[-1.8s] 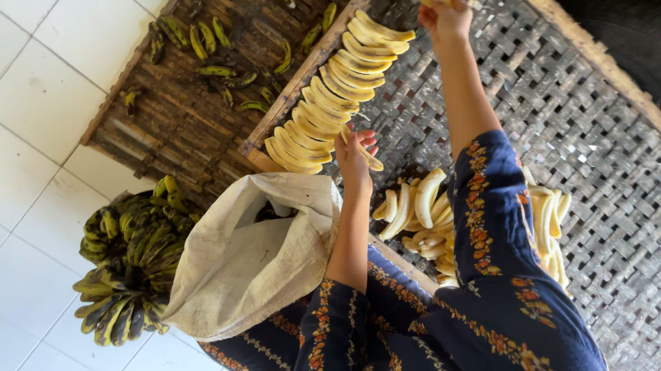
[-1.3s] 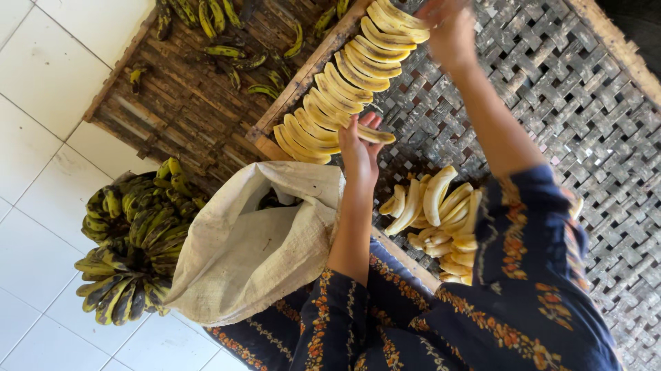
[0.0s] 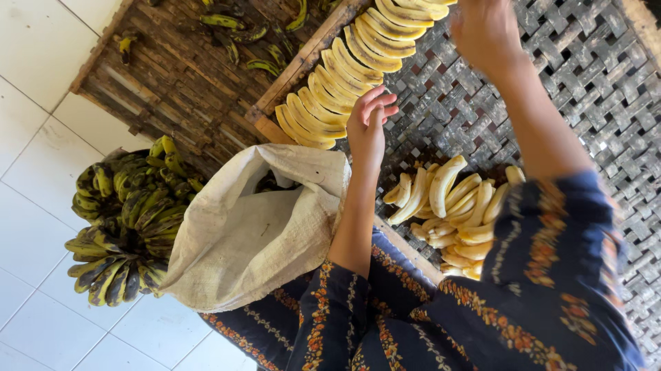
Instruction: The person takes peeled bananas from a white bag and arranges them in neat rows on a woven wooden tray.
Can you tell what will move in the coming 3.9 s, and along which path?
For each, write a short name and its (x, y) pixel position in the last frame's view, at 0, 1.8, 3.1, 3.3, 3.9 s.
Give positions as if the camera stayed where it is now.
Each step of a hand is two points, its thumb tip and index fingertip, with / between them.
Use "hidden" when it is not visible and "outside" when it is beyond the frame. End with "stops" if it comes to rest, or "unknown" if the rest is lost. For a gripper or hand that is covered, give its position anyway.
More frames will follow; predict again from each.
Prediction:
peeled banana slice: hidden (397, 116) outside hidden hidden
left hand: (378, 106)/(382, 88) (391, 112)/(398, 108) (391, 111)/(396, 99) (391, 122)/(394, 109) (400, 159)/(400, 148)

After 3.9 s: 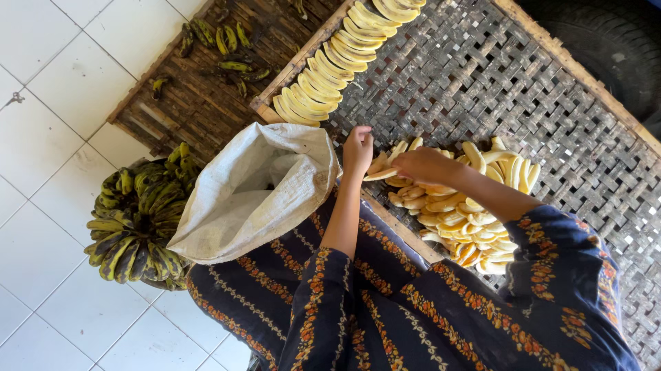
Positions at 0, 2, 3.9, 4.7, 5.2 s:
left hand: (370, 135)/(369, 130) (367, 153)/(367, 151) (396, 148)/(392, 146) (385, 117)/(382, 102) (418, 145)/(408, 127)

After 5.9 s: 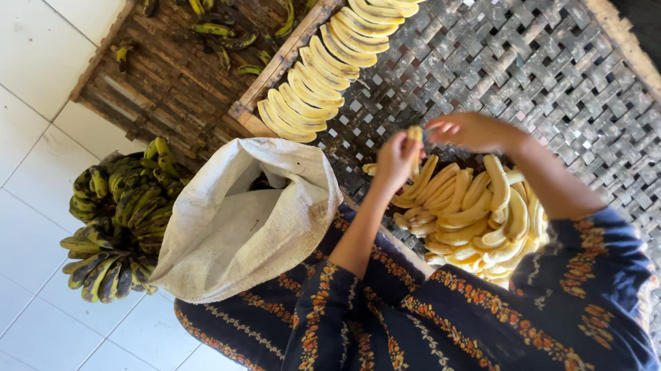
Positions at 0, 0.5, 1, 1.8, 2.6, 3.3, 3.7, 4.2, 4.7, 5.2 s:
peeled banana slice: (414, 144) (419, 80) hidden hidden hidden hidden hidden hidden hidden hidden
peeled banana slice: hidden hidden hidden hidden (440, 166) (397, 136) (466, 4) (514, 22) stops
peeled banana slice: hidden hidden hidden hidden hidden hidden (446, 169) (441, 153) (462, 152) (488, 15)
left hand: (417, 144)/(418, 143) (407, 130)/(401, 113) (427, 159)/(428, 151) (412, 166)/(409, 141) (442, 174)/(429, 168) (401, 140)/(400, 131) (430, 172)/(433, 164) (431, 159)/(429, 156) (429, 166)/(424, 152) (447, 206)/(437, 192)
right hand: (434, 136)/(425, 127) (443, 84)/(435, 89) outside (425, 171)/(424, 164) outside (404, 151)/(398, 143) (477, 16)/(476, 9) (470, 70)/(471, 58) (492, 146)/(487, 140) (503, 21)/(506, 14)

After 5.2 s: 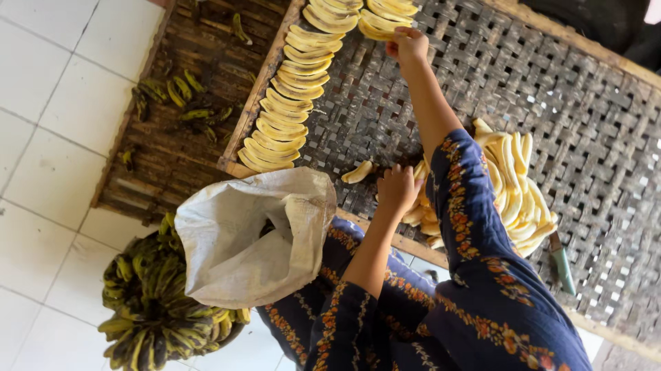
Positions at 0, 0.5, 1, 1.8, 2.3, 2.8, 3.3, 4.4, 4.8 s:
peeled banana slice: hidden hidden (428, 146) (348, 40) (357, 49) stops
peeled banana slice: hidden hidden hidden (323, 72) (349, 76) (350, 57) (348, 59) (354, 59) (354, 59)
peeled banana slice: hidden hidden hidden hidden hidden hidden hidden (429, 105) (345, 63)
left hand: (421, 181)/(409, 174) (428, 173)/(402, 169) (424, 142)/(408, 155) (327, 74)/(326, 67) (346, 77)/(344, 71) (335, 61)/(328, 55) (339, 60)/(327, 58) (402, 144)/(400, 142) (376, 140)/(372, 136)
right hand: (394, 31)/(395, 25) (445, 117)/(437, 112) (432, 157)/(441, 145) (368, 47)/(360, 30) (360, 57)/(355, 61) (368, 62)/(381, 48) (371, 67)/(375, 65) (431, 115)/(429, 107) (359, 74)/(355, 53)

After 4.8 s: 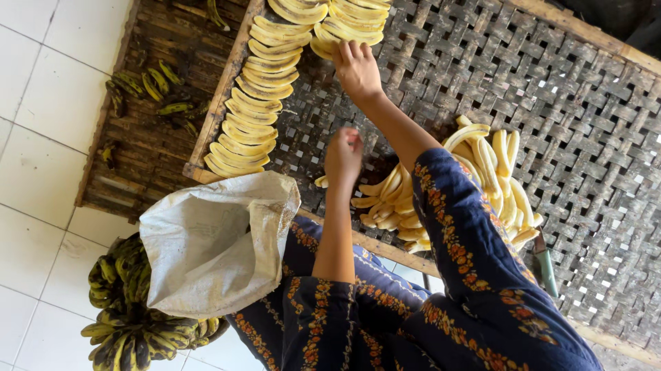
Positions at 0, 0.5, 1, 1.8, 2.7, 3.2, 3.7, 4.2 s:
peeled banana slice: hidden hidden (364, 87) (326, 75) stops
peeled banana slice: hidden hidden hidden hidden hidden (414, 168) (412, 165) (367, 115)
short peeled banana piece: (321, 181) (321, 181) (321, 181) (340, 164) (360, 154) (372, 148) (383, 151) (377, 148)
left hand: (359, 138)/(355, 133) (342, 130)/(338, 125) (325, 130)/(323, 126) (336, 168)/(326, 159) (392, 182)/(379, 171) (380, 163)/(370, 156) (385, 167)/(374, 151) (386, 165)/(378, 154)
right hand: (342, 62)/(337, 39) (462, 144)/(468, 135) (369, 75)/(367, 81) (329, 80)/(329, 91) (398, 178)/(393, 164) (418, 169)/(410, 151) (424, 163)/(411, 147) (362, 107)/(362, 102)

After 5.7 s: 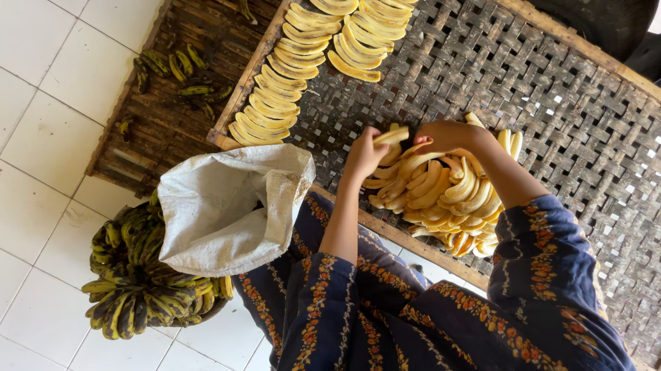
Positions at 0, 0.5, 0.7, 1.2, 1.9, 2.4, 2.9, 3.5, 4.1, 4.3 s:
peeled banana slice: (417, 147) (374, 89) (346, 74) (350, 77) (351, 86) stops
peeled banana slice: hidden (422, 151) (422, 151) (422, 151) (403, 150) (370, 113) (337, 89) (347, 99) stops
peeled banana slice: hidden hidden hidden hidden hidden (385, 148) (385, 148) (383, 148) (347, 113) (348, 112)
short peeled banana piece: (390, 136) (336, 105) (322, 102) (321, 105) (332, 122) (332, 124) (329, 119) stops
left hand: (389, 145)/(384, 138) (340, 116)/(337, 108) (323, 113)/(323, 109) (323, 117)/(320, 112) (340, 124)/(333, 119) (338, 124)/(331, 120) (337, 123)/(332, 120) (328, 125)/(326, 118) (333, 122)/(323, 119) (338, 121)/(326, 122)
right hand: (420, 155)/(418, 144) (381, 82)/(378, 83) (356, 71)/(352, 71) (359, 79)/(367, 78) (413, 152)/(416, 145) (378, 105)/(378, 110) (361, 100)/(352, 89) (404, 161)/(405, 152) (354, 116)/(351, 117) (366, 127)/(373, 118)

